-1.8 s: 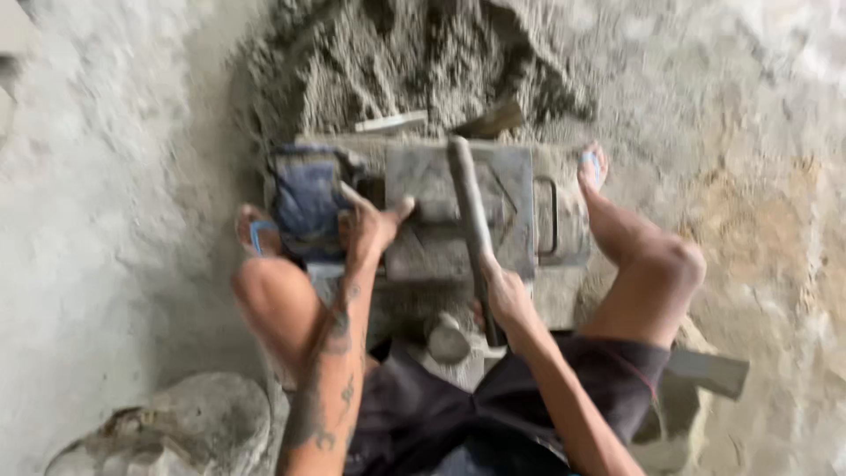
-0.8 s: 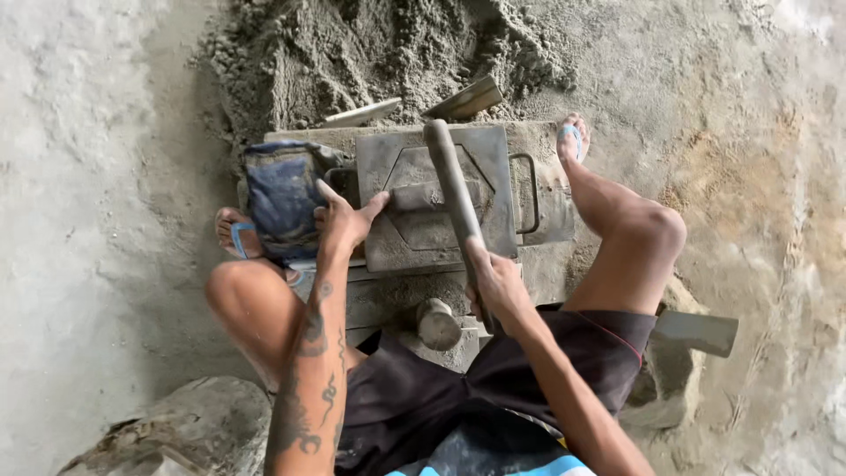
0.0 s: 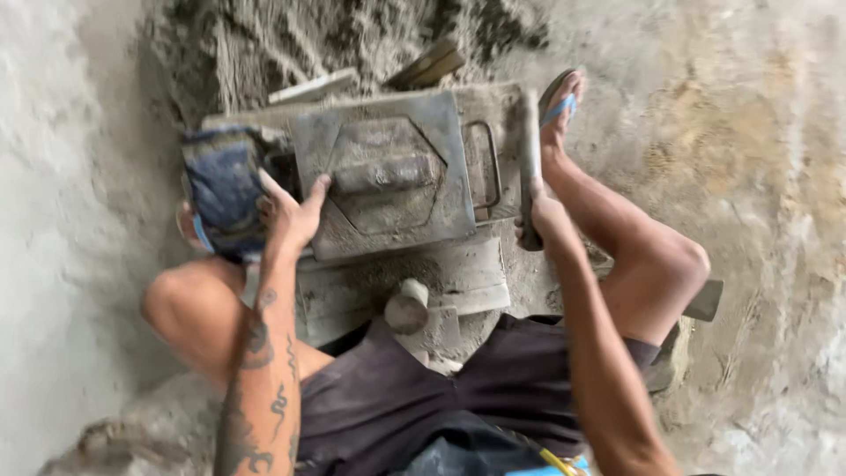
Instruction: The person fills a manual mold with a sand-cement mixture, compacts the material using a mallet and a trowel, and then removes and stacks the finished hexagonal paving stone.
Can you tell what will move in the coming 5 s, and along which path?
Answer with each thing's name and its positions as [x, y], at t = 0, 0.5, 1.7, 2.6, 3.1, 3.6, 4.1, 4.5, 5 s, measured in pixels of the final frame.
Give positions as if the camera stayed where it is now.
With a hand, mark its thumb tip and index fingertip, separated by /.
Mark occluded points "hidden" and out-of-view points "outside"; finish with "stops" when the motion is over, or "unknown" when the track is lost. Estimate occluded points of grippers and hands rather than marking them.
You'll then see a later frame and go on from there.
square steel mold frame with side handles: [383, 175] [383, 175] [414, 314] [422, 293] [406, 279] stops
hexagonal metal press lid with handle: [383, 173] [383, 173] [407, 323] [409, 327] [409, 327] [407, 328] [404, 328] [392, 329] [204, 190]
left hand: [323, 178]/[260, 175] [326, 178]/[259, 169] [300, 296]/[310, 325] [330, 286]/[341, 299] [353, 283]/[352, 274] [416, 349]/[407, 310] [401, 340]/[407, 310] [402, 344]/[396, 311] [234, 199]/[199, 179]
right hand: [537, 179]/[525, 209] [517, 194]/[539, 217] [491, 252]/[489, 262] [477, 255]/[481, 269] [450, 255]/[452, 258] [431, 345]/[419, 306] [430, 342]/[415, 305] [426, 345]/[410, 308] [237, 189]/[203, 168]

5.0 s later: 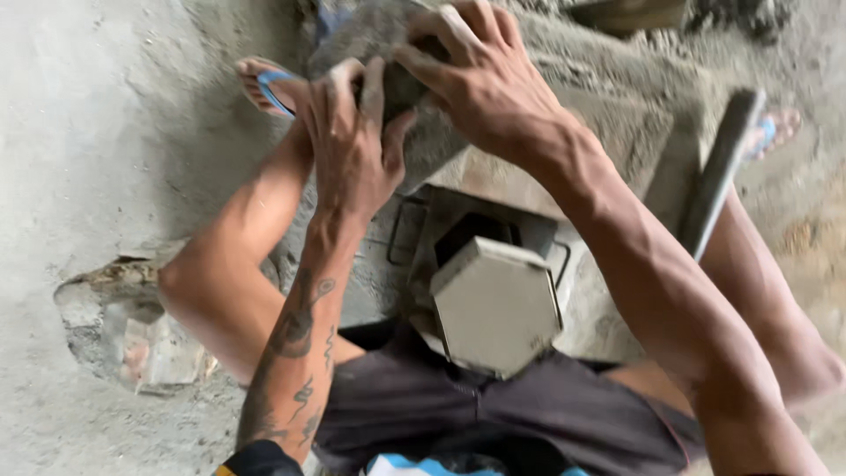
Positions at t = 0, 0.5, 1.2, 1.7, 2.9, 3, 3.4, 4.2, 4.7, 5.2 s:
hexagonal metal press lid with handle: [397, 86] [369, 63] [368, 76] [368, 76] [368, 76] [368, 76] [368, 76] [368, 76] [368, 76] hidden
hexagonal cement paving stone: [496, 311] [496, 311] [496, 311] [496, 311] [496, 311] [496, 311] [496, 311] [479, 285] hidden hidden
left hand: [414, 109]/[380, 60] [390, 81]/[348, 49] [413, 226]/[413, 221] [417, 232]/[416, 224] [420, 230]/[420, 226] [419, 227]/[418, 226] [412, 214]/[413, 211] [420, 235]/[451, 244] outside unknown
right hand: [415, 93]/[393, 49] [432, 83]/[392, 42] [554, 339]/[580, 307] [561, 328]/[599, 301] [492, 265]/[570, 224] [517, 264]/[587, 230] [623, 260]/[630, 244] [546, 239]/[514, 246] outside/[204, 174] unknown

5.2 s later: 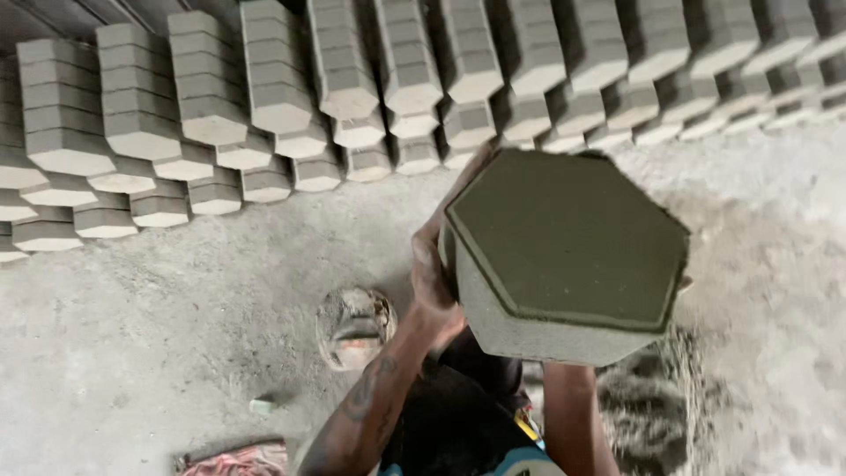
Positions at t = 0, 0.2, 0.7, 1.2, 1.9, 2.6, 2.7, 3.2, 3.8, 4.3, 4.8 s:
hexagonal cement paving stone: [566, 251] [516, 142] [442, 126] [418, 130] [416, 125] [417, 128] [417, 125] stops
left hand: [419, 245]/[488, 163] [432, 141]/[468, 122] [414, 161]/[420, 168] [396, 144]/[405, 150] [393, 146]/[397, 148] [383, 150]/[390, 161] [391, 147]/[389, 160] [413, 136]/[390, 150] stops
right hand: [577, 297]/[542, 292] [562, 222]/[535, 218] [488, 159]/[480, 154] [455, 157]/[446, 155] [447, 137]/[440, 134] [449, 142]/[445, 143] [448, 141]/[447, 146] [447, 145]/[441, 146] stops

